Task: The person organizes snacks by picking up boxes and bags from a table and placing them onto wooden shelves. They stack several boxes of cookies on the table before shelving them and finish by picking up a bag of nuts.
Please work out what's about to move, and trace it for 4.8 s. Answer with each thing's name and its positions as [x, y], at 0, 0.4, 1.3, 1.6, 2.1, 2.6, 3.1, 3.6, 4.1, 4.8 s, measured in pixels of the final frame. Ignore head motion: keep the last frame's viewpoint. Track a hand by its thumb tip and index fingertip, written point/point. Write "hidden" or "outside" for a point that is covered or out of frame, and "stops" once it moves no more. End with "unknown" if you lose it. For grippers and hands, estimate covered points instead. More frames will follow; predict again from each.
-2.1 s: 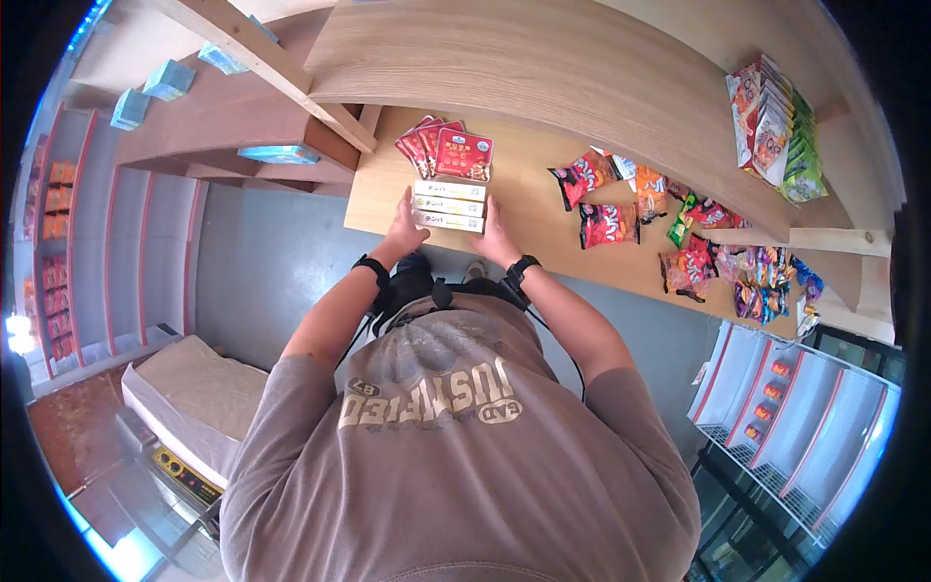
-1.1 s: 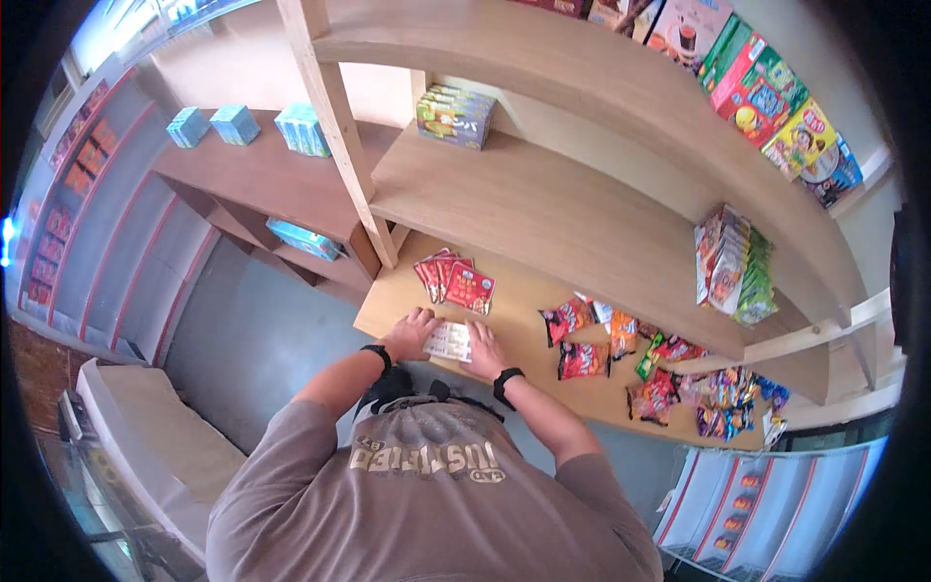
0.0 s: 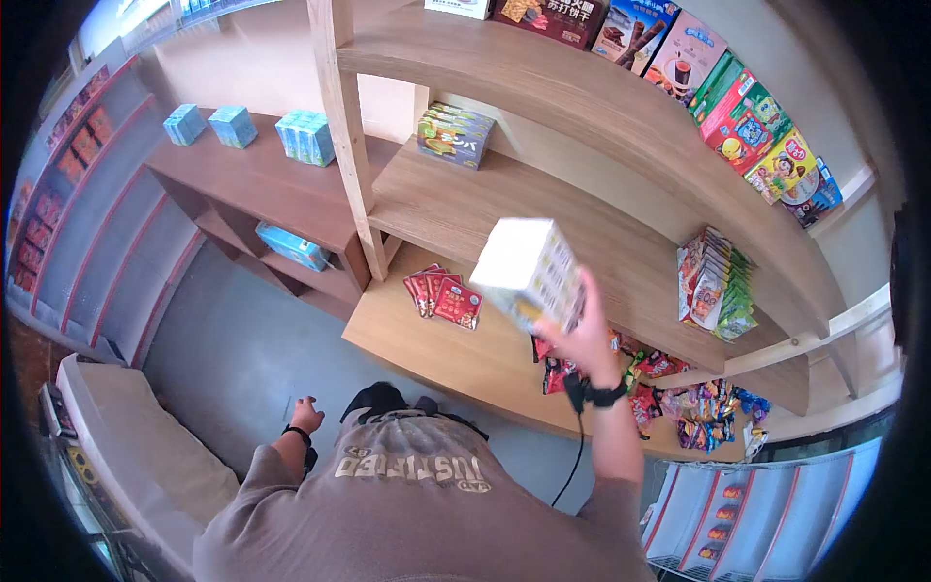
stack of white cracker boxes: [528, 275] [545, 180] [514, 164] [512, 162] [514, 156] [514, 158] [514, 159] [515, 164] stops
left hand: [322, 413]/[312, 397] [328, 386]/[321, 373] [313, 379]/[309, 368] [306, 380]/[301, 369] [306, 377]/[302, 368] [305, 375]/[301, 365] [307, 374]/[303, 365] [306, 373]/[303, 363] [308, 378]/[302, 369] [338, 365]/[338, 362]
right hand: [537, 326]/[576, 269] [555, 209]/[581, 168] [521, 180]/[541, 158] [514, 177]/[544, 161] [511, 169]/[547, 159] [517, 170]/[530, 161] [518, 169]/[528, 166] [519, 170]/[526, 168] [543, 203]/[571, 191] [456, 506]/[455, 508]

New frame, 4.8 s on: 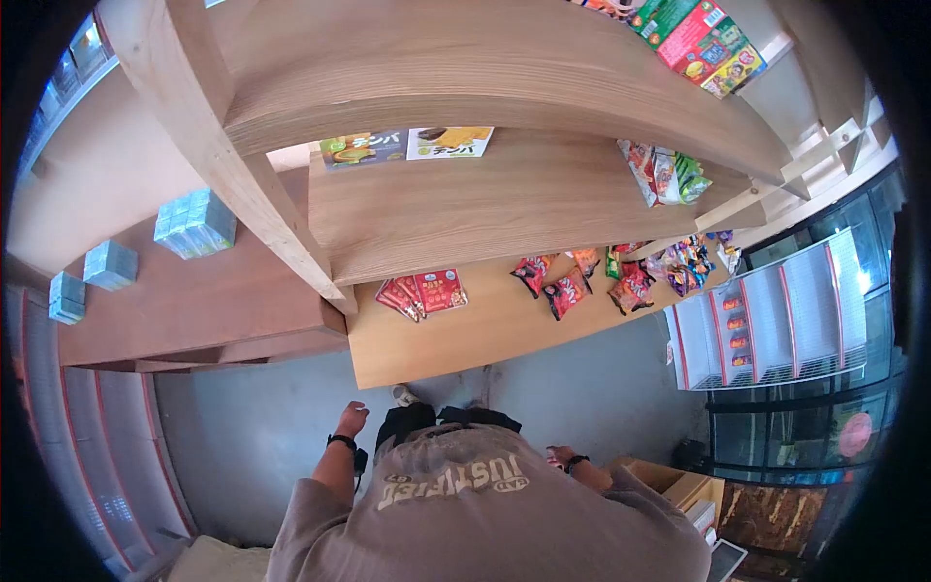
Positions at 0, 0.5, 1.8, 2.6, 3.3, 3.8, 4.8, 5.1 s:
orange and white chocolate wafer box: hidden hidden [574, 246] hidden hidden [569, 302] [465, 350] [464, 340]
left hand: [368, 411]/[364, 407] [400, 439]/[394, 433] [503, 393]/[507, 370] [559, 232]/[548, 221] [541, 249]/[531, 240] [537, 333]/[532, 310] [485, 359]/[466, 370] [486, 352]/[479, 352]
right hand: [542, 449]/[540, 451] [545, 421]/[541, 421] [568, 477]/[563, 479] [595, 443]/[588, 446] [610, 420]/[607, 423] [604, 362]/[601, 363] [497, 398]/[490, 364] [499, 374]/[493, 347]

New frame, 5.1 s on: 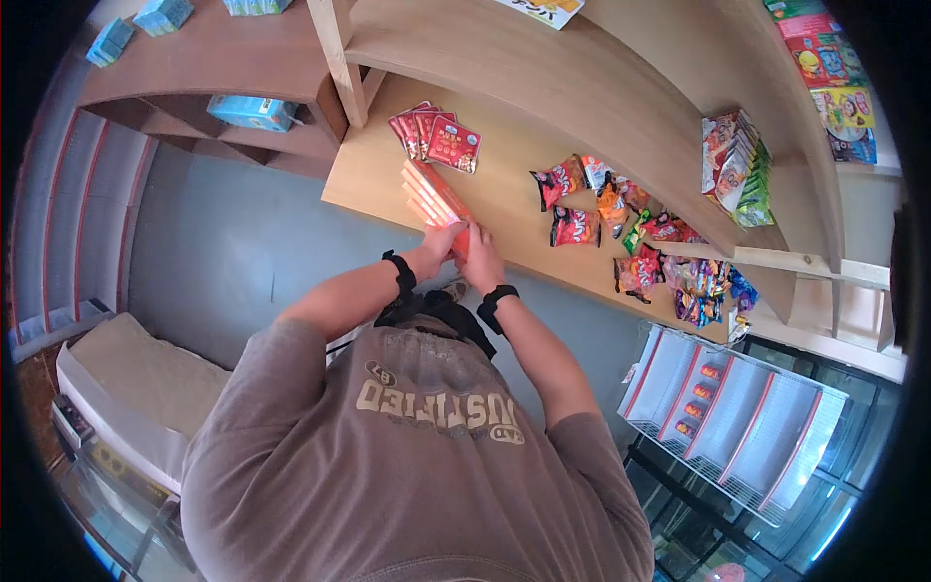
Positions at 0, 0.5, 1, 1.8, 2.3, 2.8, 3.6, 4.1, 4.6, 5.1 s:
orange and white chocolate wafer box: [447, 196] [462, 198] [473, 216] [498, 229] [479, 207] [646, 118] [621, 38] [623, 40] [621, 45] [617, 45]
left hand: [462, 223]/[457, 223] [428, 193]/[431, 156] [432, 208]/[435, 174] [463, 231]/[463, 207] [456, 231]/[462, 227] [459, 70]/[456, 60] [461, 29]/[459, 25] stops
right hand: [462, 255]/[471, 222] [482, 237]/[497, 206] [505, 234]/[521, 210] [546, 212]/[543, 205] [487, 241]/[489, 228] [670, 163]/[672, 151] [662, 41]/[666, 34] [674, 48]/[681, 42] [672, 56]/[685, 52] [670, 62]/[678, 61]

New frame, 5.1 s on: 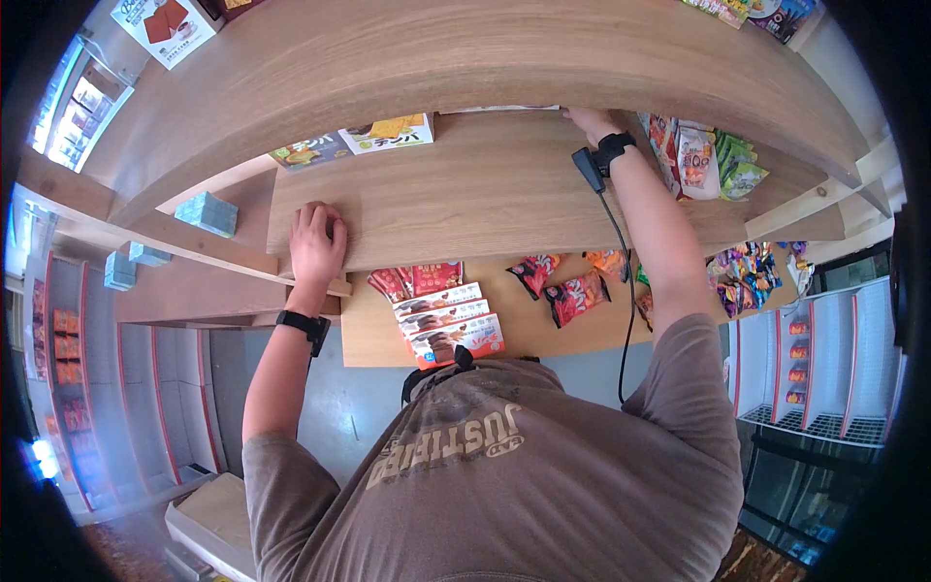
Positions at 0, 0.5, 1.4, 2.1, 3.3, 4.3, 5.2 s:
orange and white chocolate wafer box: [457, 340] [457, 340] [457, 340] [461, 341] [444, 303] [460, 307] [558, 131]
left hand: [336, 221]/[333, 218] [337, 221]/[333, 218] [333, 222]/[328, 218] [440, 337]/[432, 301] [448, 313]/[456, 311] [431, 311]/[418, 297] [376, 212]/[364, 203]
right hand: [554, 88]/[567, 74] [550, 91]/[563, 77] [580, 238]/[566, 221] [494, 361]/[494, 366] [474, 312]/[479, 307] [496, 300]/[509, 293] [602, 126]/[598, 123]

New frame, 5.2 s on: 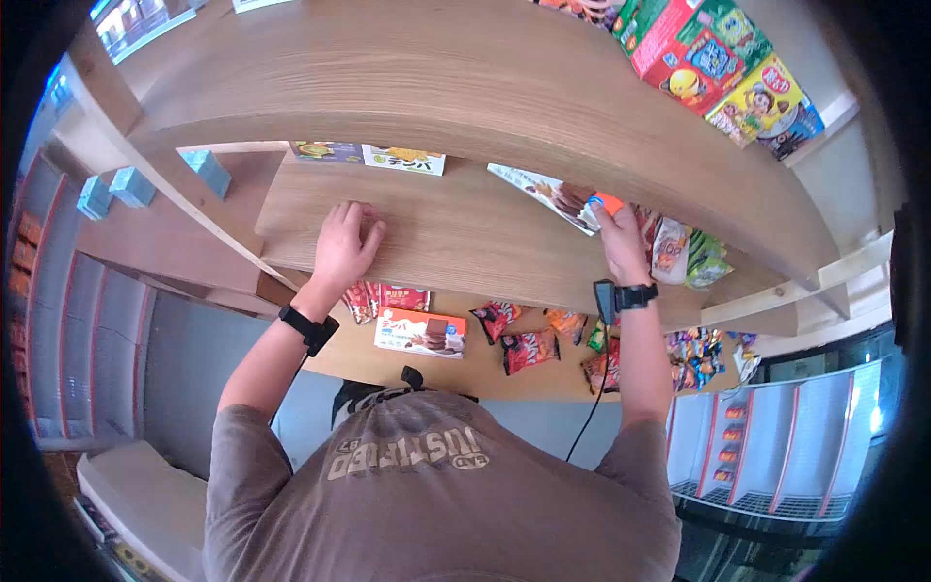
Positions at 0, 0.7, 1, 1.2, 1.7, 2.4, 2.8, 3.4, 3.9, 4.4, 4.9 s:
orange and white chocolate wafer box: [557, 196] [527, 171] [520, 157] [516, 154] stops
left hand: [380, 225]/[371, 214] [379, 237]/[371, 223] [379, 238]/[371, 223] [379, 237]/[371, 224] [381, 237]/[372, 224] [380, 237]/[372, 224] [380, 236]/[371, 223] [380, 237]/[372, 224] [377, 236]/[371, 225] [380, 338]/[377, 320] [388, 334]/[379, 323]
right hand: [599, 202]/[595, 198] [583, 180]/[587, 173] [576, 167]/[580, 162] [566, 167]/[569, 164] [559, 164]/[570, 162] [562, 157]/[569, 155] [562, 154]/[561, 156] [562, 156]/[564, 159] [577, 179]/[576, 171] [472, 354]/[469, 348] [451, 352]/[454, 346]

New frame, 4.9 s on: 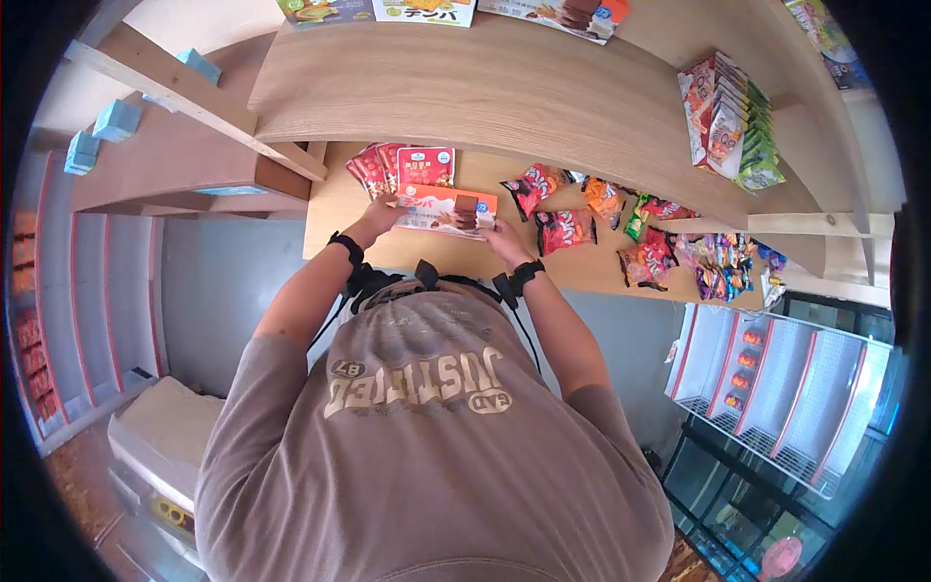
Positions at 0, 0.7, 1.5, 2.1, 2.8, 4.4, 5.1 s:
orange and white chocolate wafer box: [445, 211] [460, 227] [538, 163] [574, 48] [556, 26] [538, 25] [539, 23]
left hand: [409, 211]/[398, 200] [355, 203]/[376, 213] [449, 143]/[454, 122] [459, 94]/[456, 66] [468, 95]/[465, 77] stops
right hand: [480, 229]/[483, 223] [531, 242]/[525, 225] [601, 225]/[606, 195] [627, 65]/[634, 52] [601, 39]/[590, 18] [579, 24]/[567, 8] [580, 26]/[569, 18]

